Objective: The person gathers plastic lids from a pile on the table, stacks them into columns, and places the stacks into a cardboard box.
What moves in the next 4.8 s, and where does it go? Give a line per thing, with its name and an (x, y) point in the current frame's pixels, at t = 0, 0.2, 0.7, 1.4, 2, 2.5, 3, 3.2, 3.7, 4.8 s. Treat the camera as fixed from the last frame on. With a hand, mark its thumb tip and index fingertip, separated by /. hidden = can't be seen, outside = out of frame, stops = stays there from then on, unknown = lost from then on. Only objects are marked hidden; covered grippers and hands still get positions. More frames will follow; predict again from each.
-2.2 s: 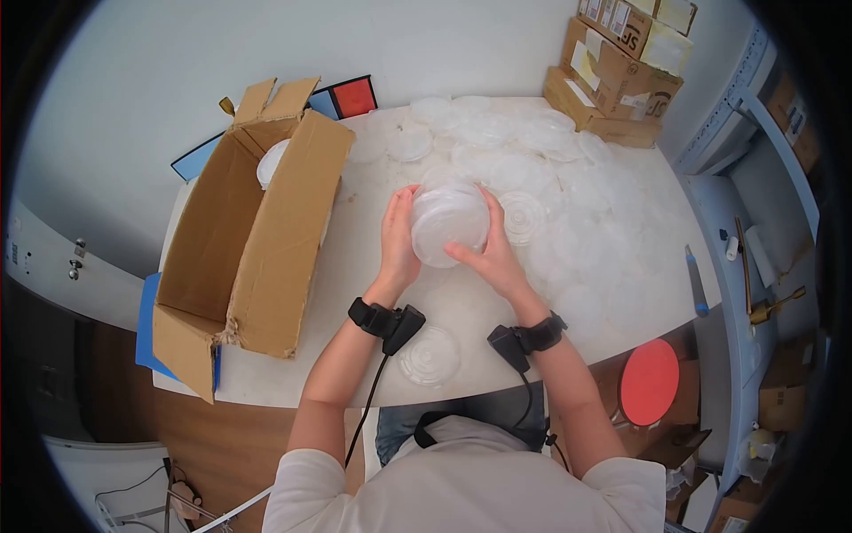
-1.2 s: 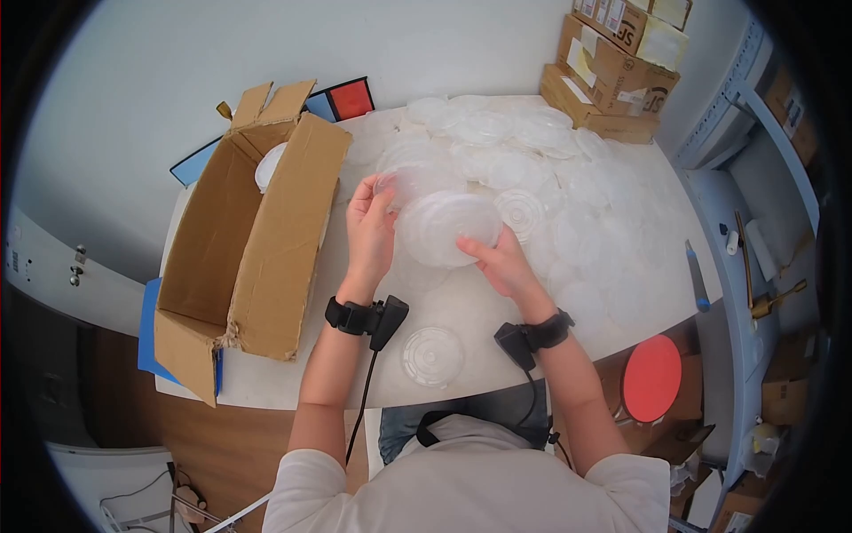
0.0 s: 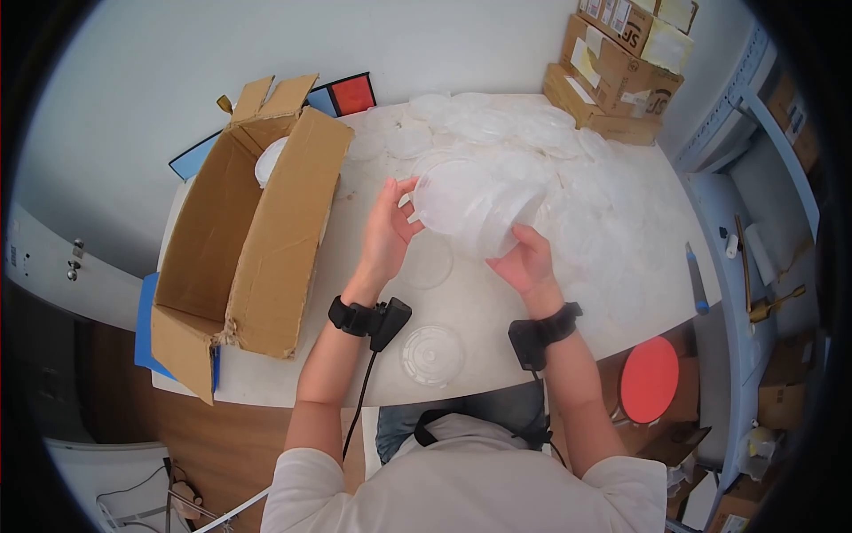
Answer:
thick stack of clear plastic lids: (477, 207) (462, 203) (454, 214) (470, 206) (438, 229) (440, 229) (426, 234) (432, 253) (434, 234) (452, 216)
left hand: (406, 184)/(421, 177) (427, 201)/(415, 173) (414, 201)/(421, 177) (394, 182)/(387, 152) (424, 210)/(393, 152) (413, 201)/(399, 158) (406, 221)/(407, 155) (435, 249)/(448, 182) (406, 210)/(438, 172) (395, 181)/(432, 166)
right hand: (514, 226)/(490, 198) (494, 222)/(484, 193) (484, 234)/(478, 200) (490, 226)/(503, 202) (474, 261)/(464, 244) (466, 258)/(465, 239) (466, 273)/(457, 257) (464, 286)/(449, 270) (459, 263)/(453, 234) (486, 225)/(488, 199)

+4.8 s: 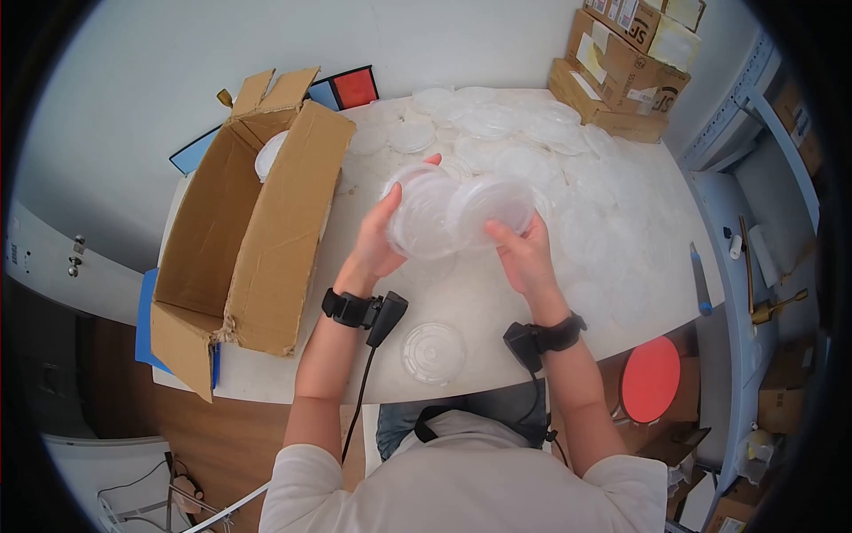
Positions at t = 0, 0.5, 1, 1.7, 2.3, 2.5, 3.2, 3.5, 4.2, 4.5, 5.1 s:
thick stack of clear plastic lids: (455, 212) (458, 211) (458, 218) (448, 214) (454, 211) (461, 211) (464, 229) (461, 234) (465, 218) stops
left hand: (396, 176)/(435, 160) (424, 218)/(441, 171) (422, 197)/(450, 173) (454, 239)/(449, 170) (453, 237)/(438, 164) (447, 232)/(440, 167) (446, 230)/(464, 188) (455, 235)/(467, 191) (454, 232)/(452, 180) (453, 234)/(459, 178) (413, 207)/(445, 171)
right hand: (489, 222)/(492, 195) (491, 220)/(501, 184) (507, 208)/(499, 187) (463, 249)/(484, 186) (485, 243)/(503, 174) (493, 221)/(509, 179) (509, 210)/(507, 194) (482, 229)/(489, 197) (522, 233)/(524, 176) (561, 202)/(522, 173) (564, 199)/(517, 174)

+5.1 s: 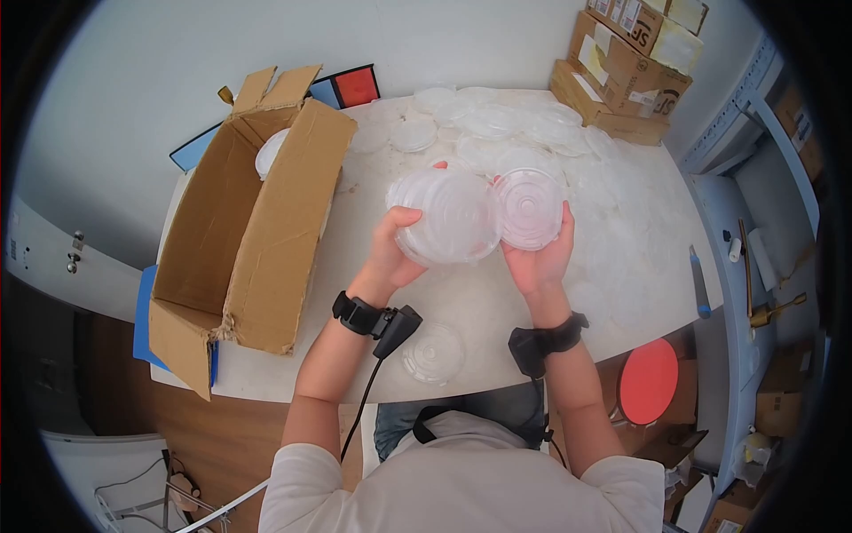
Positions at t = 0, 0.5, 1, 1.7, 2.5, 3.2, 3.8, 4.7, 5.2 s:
thick stack of clear plastic lids: (465, 216) (468, 213) (460, 221) (468, 218) (467, 218) (443, 206) (460, 219) (464, 222) (463, 204)
left hand: (414, 206)/(445, 170) (399, 193)/(447, 182) (402, 196)/(453, 187) (427, 215)/(452, 182) (446, 228)/(469, 204) (452, 231)/(456, 191) (473, 242)/(461, 183) (470, 241)/(458, 188) (447, 220)/(433, 176)
right hand: (564, 200)/(518, 174) (576, 201)/(523, 175) (558, 202)/(560, 184) (497, 215)/(500, 190) (484, 220)/(487, 202) (451, 248)/(467, 191) (449, 265)/(490, 185) (457, 258)/(491, 192) (484, 226)/(524, 180)

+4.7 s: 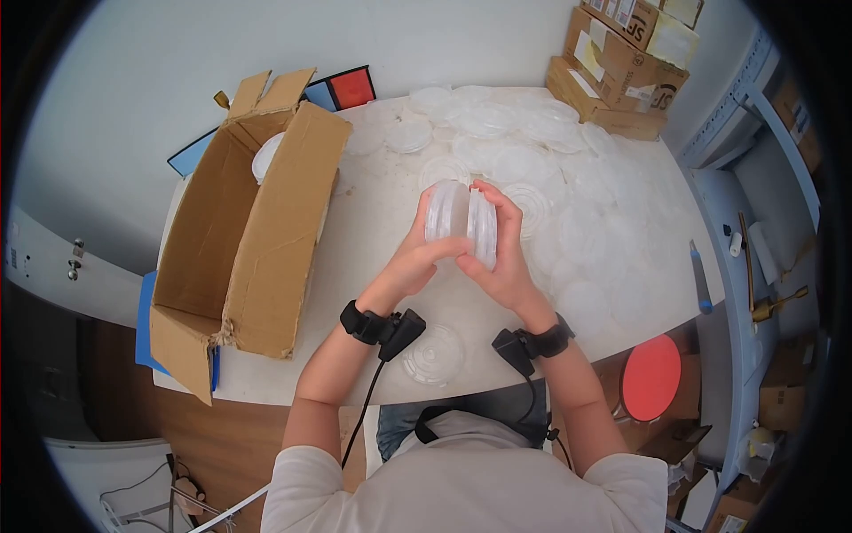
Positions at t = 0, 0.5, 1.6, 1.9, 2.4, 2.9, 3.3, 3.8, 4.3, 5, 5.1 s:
thick stack of clear plastic lids: (461, 223) (459, 205) (473, 216) (470, 229) (466, 228) (460, 237) (464, 231) (459, 234) stops
left hand: (466, 241)/(454, 189) (442, 221)/(428, 176) (468, 237)/(456, 190) (475, 243)/(463, 197) (455, 215)/(452, 174) (462, 221)/(467, 190) (446, 204)/(466, 182) (444, 200)/(457, 176) (439, 201)/(457, 174) (413, 200)/(470, 180) (425, 199)/(467, 183)
right hand: (454, 259)/(486, 192) (480, 226)/(520, 178) (466, 247)/(508, 178) (446, 272)/(498, 187) (444, 279)/(498, 194) (435, 287)/(468, 202) (450, 268)/(486, 197) (435, 282)/(460, 205) stops

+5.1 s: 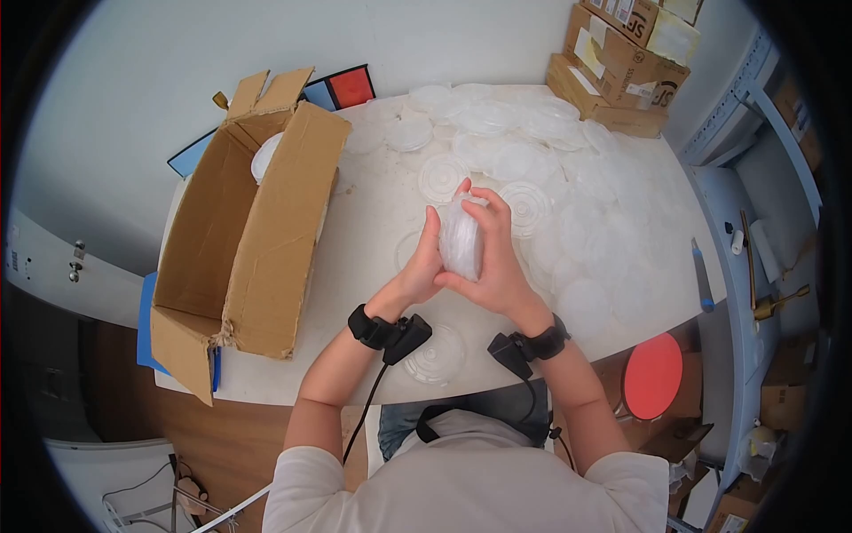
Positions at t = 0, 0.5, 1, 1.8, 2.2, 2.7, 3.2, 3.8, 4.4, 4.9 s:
thick stack of clear plastic lids: (459, 239) (460, 217) (271, 326) (272, 149) (249, 145) stops
long open cardboard box: (248, 235) (248, 235) (248, 235) (248, 235) (248, 235) (254, 237) (239, 224) (230, 224) stops
thin stack of clear plastic lids: hidden hidden hidden hidden hidden hidden hidden hidden (357, 152) (384, 114)
left hand: (424, 200)/(467, 183) (439, 214)/(460, 196) (255, 334)/(235, 281) (271, 130)/(284, 142) (260, 118)/(243, 126) (263, 227)/(242, 212) (242, 201)/(228, 190) (354, 148)/(338, 135) (360, 139)/(329, 134) (383, 108)/(357, 109)
right hand: (434, 279)/(463, 202) (474, 219)/(493, 181) (483, 221)/(472, 199) (464, 238)/(460, 223) (468, 235)/(466, 222) (463, 244)/(460, 232) (462, 247)/(459, 235) (453, 264)/(451, 248) (446, 282)/(443, 262) (447, 279)/(443, 262)

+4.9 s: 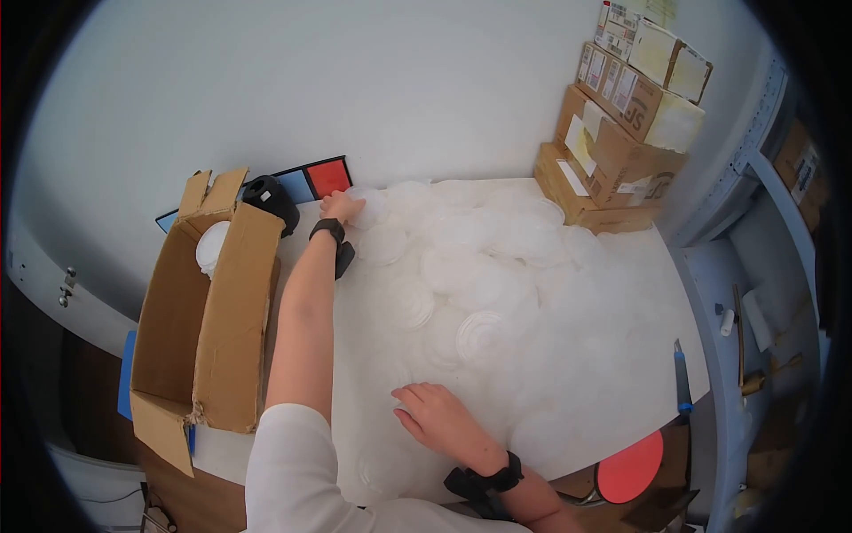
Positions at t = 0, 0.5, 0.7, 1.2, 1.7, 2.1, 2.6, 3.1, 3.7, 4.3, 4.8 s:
thin stack of clear plastic lids: (363, 207) (355, 216) (370, 219) (365, 207) (422, 188) (416, 199) (424, 253) (369, 337) (405, 365) (402, 381) (408, 374)
left hand: (362, 201)/(338, 198) (352, 206)/(341, 201) (374, 218)/(339, 196) (357, 212)/(345, 208) (425, 186)/(405, 183) (414, 192)/(403, 189) (409, 244)/(414, 227) (350, 328)/(359, 312) (373, 328)/(390, 334) (386, 354)/(408, 317) (410, 414)/(413, 321)
right hand: (400, 412)/(397, 395) (399, 414)/(398, 401) (398, 415)/(396, 402) (399, 415)/(398, 400) (398, 416)/(397, 399) (397, 416)/(394, 400) (430, 378)/(454, 333) (466, 353)/(467, 336) (423, 380)/(432, 383) (390, 413)/(416, 368) (411, 401)/(443, 340)

